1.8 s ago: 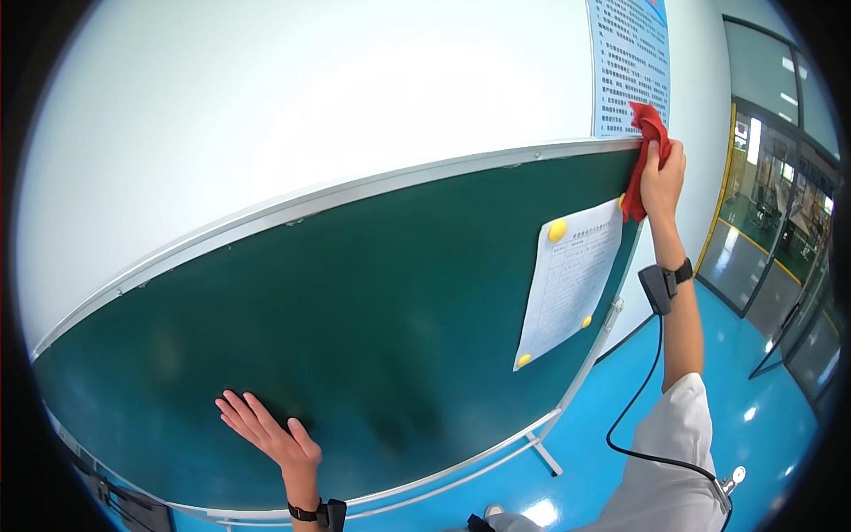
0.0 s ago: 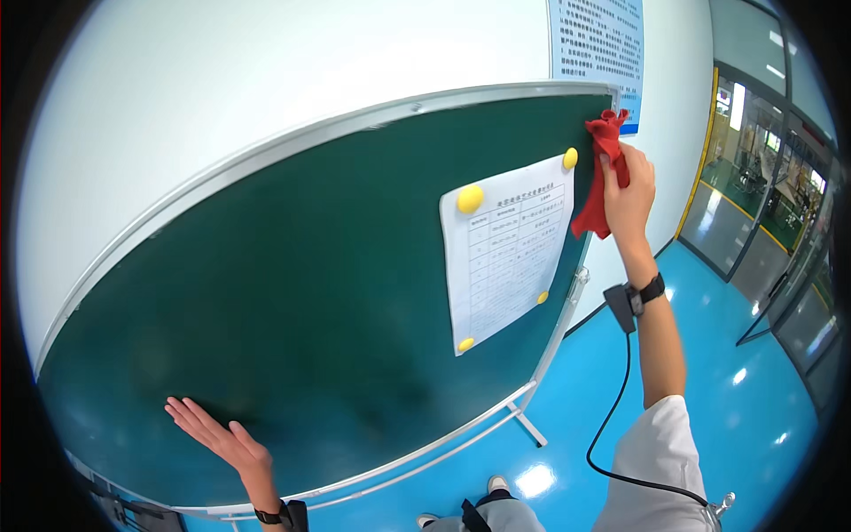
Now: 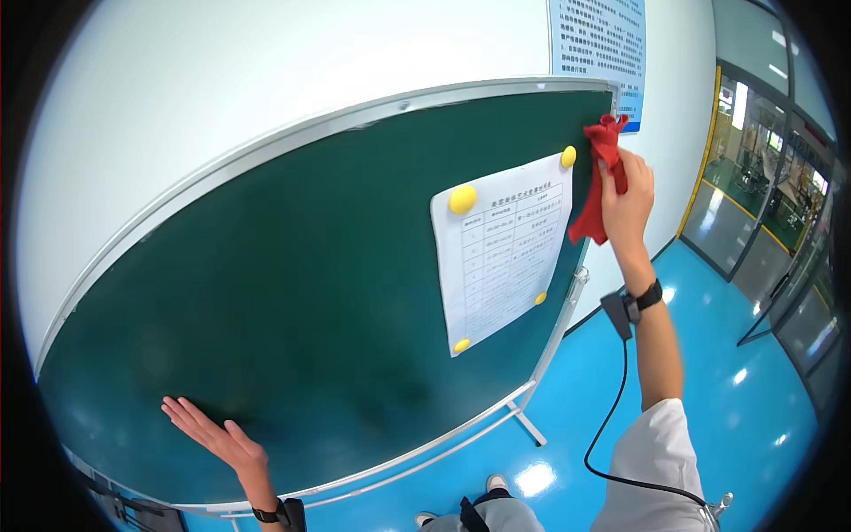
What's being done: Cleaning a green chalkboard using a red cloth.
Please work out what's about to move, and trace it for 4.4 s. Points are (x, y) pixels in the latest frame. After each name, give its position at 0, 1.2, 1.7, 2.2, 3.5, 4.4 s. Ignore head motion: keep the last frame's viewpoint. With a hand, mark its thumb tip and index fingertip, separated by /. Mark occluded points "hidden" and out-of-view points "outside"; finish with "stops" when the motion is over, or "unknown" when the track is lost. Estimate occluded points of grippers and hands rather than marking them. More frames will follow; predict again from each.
red cloth: (598, 178) (560, 337) (391, 238) (433, 394) (520, 351) (523, 380)
left hand: (222, 420)/(177, 395) (258, 413)/(213, 384) (261, 406)/(220, 375) (253, 407)/(202, 380) (229, 410)/(172, 386) (326, 406)/(276, 385)
right hand: (606, 167)/(612, 148) (561, 336)/(568, 320) (409, 242)/(394, 210) (437, 400)/(444, 383) (520, 357)/(532, 334) (529, 372)/(539, 361)

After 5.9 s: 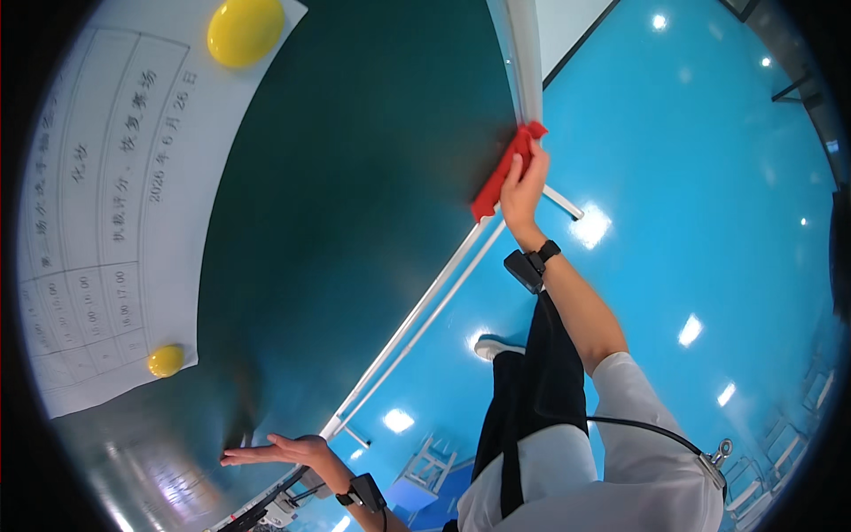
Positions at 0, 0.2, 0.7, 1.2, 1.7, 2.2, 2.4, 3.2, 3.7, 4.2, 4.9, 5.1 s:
red cloth: (505, 170) (510, 190) (453, 183) (493, 194) (496, 201) (403, 209) (465, 213) (385, 269) (454, 257) (336, 292) (395, 298) (295, 339)
left hand: (265, 434)/(224, 450) (265, 431)/(223, 448) (269, 440)/(226, 450) (268, 433)/(232, 448) (269, 431)/(249, 440) (264, 435)/(231, 442) (272, 434)/(236, 445) (275, 420)/(228, 433) (273, 420)/(226, 438) (273, 421)/(228, 441) (297, 429)/(245, 442) (302, 423)/(251, 432)
right hand: (516, 154)/(530, 136) (520, 174)/(529, 164) (482, 117)/(515, 69) (511, 176)/(516, 163) (510, 187)/(512, 178) (395, 229)/(422, 184) (463, 208)/(484, 191) (380, 270)/(396, 242) (462, 242)/(470, 237) (347, 308)/(355, 287) (400, 289)/(413, 276) (298, 345)/(306, 331)

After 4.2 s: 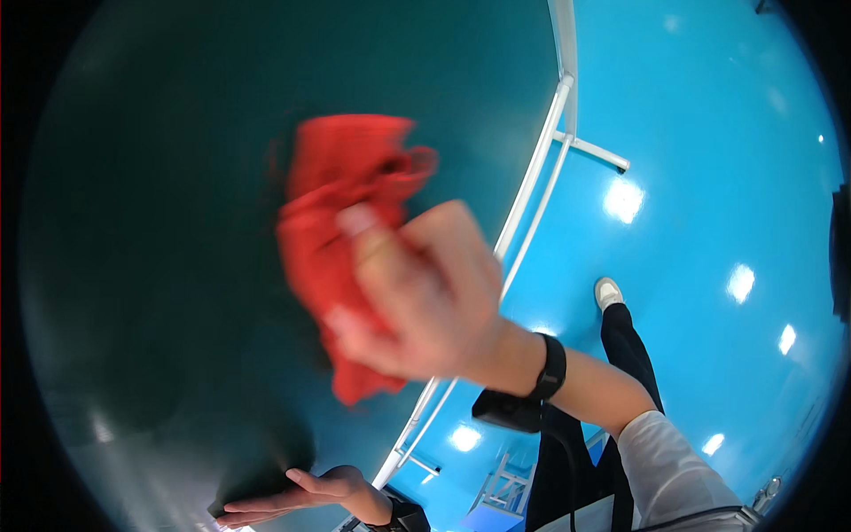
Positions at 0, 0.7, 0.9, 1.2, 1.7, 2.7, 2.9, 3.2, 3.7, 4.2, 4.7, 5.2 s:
red cloth: (343, 239) (445, 270) (270, 328) (461, 277) (446, 299) (428, 340) (333, 427) (410, 370) (460, 340) (289, 467) (441, 373) (285, 454)
left hand: (285, 473)/(223, 501) (326, 481)/(248, 503) (333, 472)/(257, 488) (323, 471)/(241, 484) (323, 476)/(249, 491) (283, 505)/(240, 522) (290, 501)/(245, 517) (294, 508)/(250, 521) (297, 525)/outside (298, 525)/outside (302, 521)/outside (306, 513)/outside
right hand: (368, 272)/(373, 217) (452, 253)/(466, 234) (287, 346)/(277, 301) (457, 266)/(473, 249) (448, 287)/(459, 276) (421, 353)/(434, 329) (331, 440)/(320, 404) (403, 374)/(413, 355) (464, 325)/(468, 324) (292, 470)/(285, 472) (444, 362)/(450, 356) (287, 452)/(270, 445)

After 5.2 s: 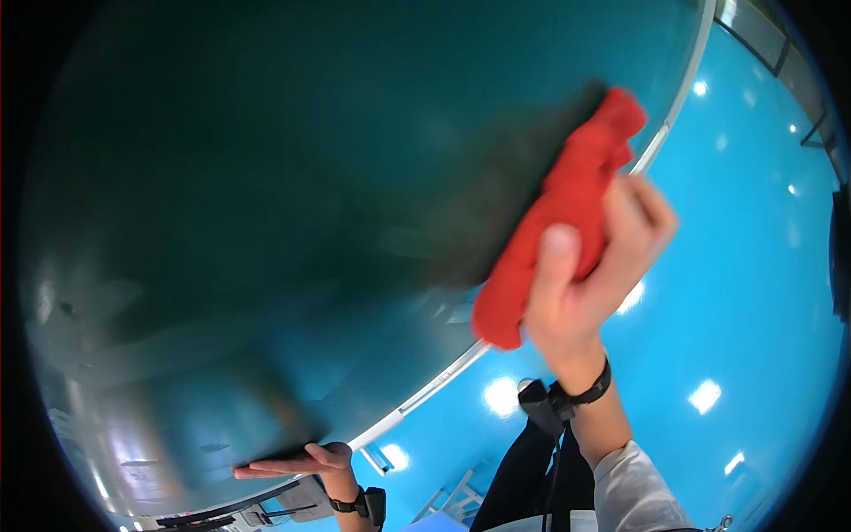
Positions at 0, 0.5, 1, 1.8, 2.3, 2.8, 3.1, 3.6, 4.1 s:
red cloth: (556, 215) (386, 363) (360, 276) (184, 377) outside (210, 450) hidden (116, 450) (214, 461)
left hand: (307, 442)/(246, 461) (314, 438)/(253, 454) (348, 413)/(299, 420) (203, 481)/(171, 478) (197, 473)/(165, 470) (194, 469)/(161, 466) (198, 469)/(165, 461) (210, 468)/(178, 459) (210, 469)/(187, 468)
right hand: (531, 231)/(596, 170) (413, 368)/(386, 365) (384, 315)/(337, 247) (220, 381)/(137, 350) unknown

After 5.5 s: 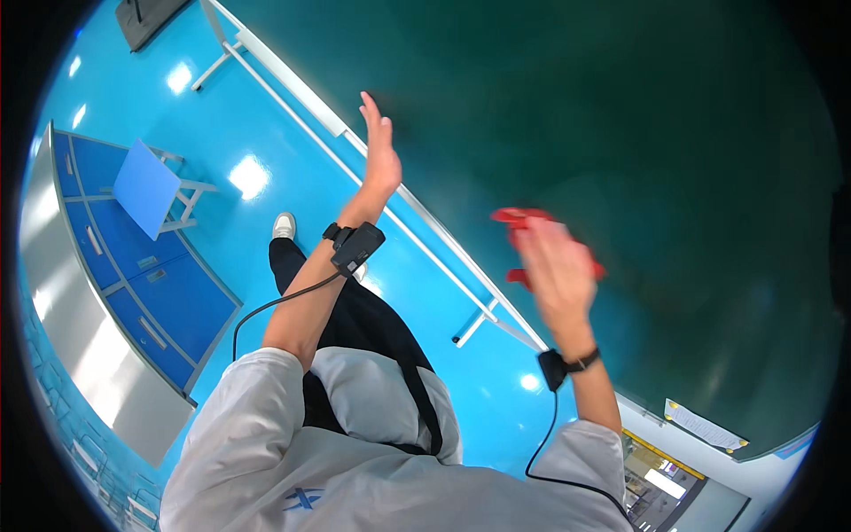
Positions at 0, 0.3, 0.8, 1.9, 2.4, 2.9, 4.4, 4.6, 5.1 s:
red cloth: (540, 247) (702, 326) (479, 217) (452, 226) (662, 309) (488, 219) (473, 193) (459, 201) (805, 211)
left hand: (388, 115)/(368, 87) (402, 129)/(375, 111) (407, 120)/(379, 97) (402, 115)/(369, 70) (395, 120)/(370, 73) (392, 123)/(369, 77) (372, 50)/outside (375, 55)/(378, 4) outside
right hand: (539, 258)/(530, 233) (726, 320)/(756, 332) (472, 227)/(462, 208) (444, 238)/(437, 218) (685, 320)/(709, 302) (475, 225)/(466, 206) (465, 198)/(456, 177) (448, 218)/(437, 193) unknown

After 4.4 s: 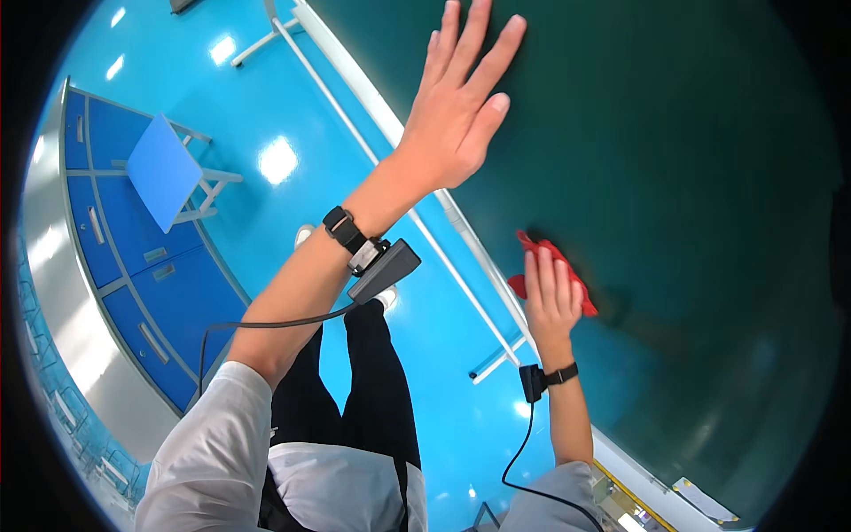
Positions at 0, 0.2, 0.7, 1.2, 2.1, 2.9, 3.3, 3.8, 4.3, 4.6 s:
red cloth: (553, 274) (528, 270) hidden (498, 225) (721, 246) (599, 245) (714, 266) (464, 200) hidden (670, 114)
left hand: (501, 95)/(518, 21) (499, 101)/(523, 32) outside outside unknown
right hand: (543, 276)/(539, 254) (512, 286)/(507, 257) unknown

